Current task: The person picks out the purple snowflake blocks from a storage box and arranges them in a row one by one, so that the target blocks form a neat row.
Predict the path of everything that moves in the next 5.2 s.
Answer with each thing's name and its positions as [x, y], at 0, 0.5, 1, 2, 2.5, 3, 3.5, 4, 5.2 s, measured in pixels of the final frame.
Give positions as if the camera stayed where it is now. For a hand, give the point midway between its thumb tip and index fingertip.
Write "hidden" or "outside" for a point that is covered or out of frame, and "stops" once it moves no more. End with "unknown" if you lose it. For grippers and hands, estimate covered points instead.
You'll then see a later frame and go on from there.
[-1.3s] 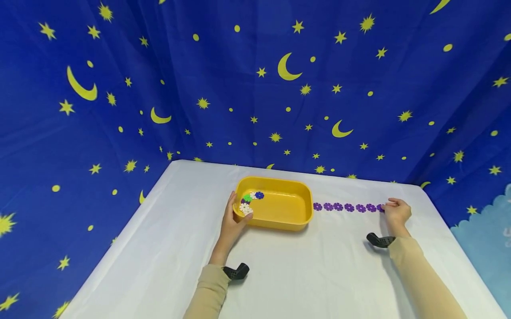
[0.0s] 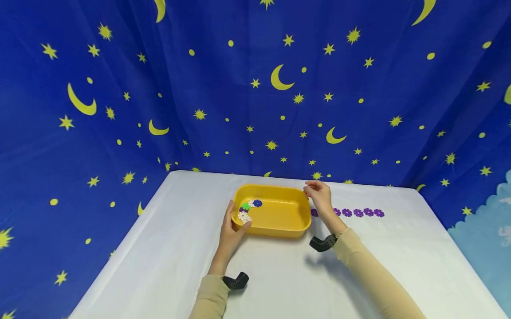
purple snowflake block: [242, 210] [242, 210] [242, 210] [240, 207] [240, 208] [240, 209] [239, 210] [248, 205] [314, 187]
right hand: [304, 186] [261, 195] [247, 204] [236, 206] [236, 205] [235, 205] [238, 204] [248, 200] [316, 183]

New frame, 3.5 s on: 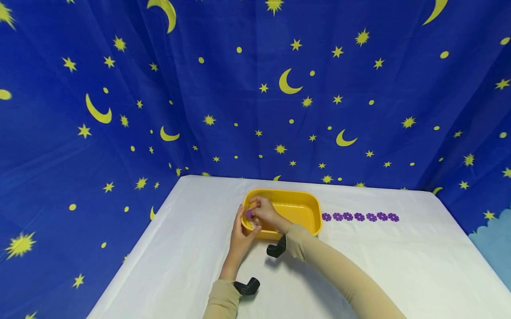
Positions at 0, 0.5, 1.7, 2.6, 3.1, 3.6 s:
purple snowflake block: [249, 214] [258, 209] [324, 190] [388, 205] [405, 213] [405, 217]
right hand: [248, 208] [257, 204] [327, 186] [386, 201] [406, 210] [409, 214]

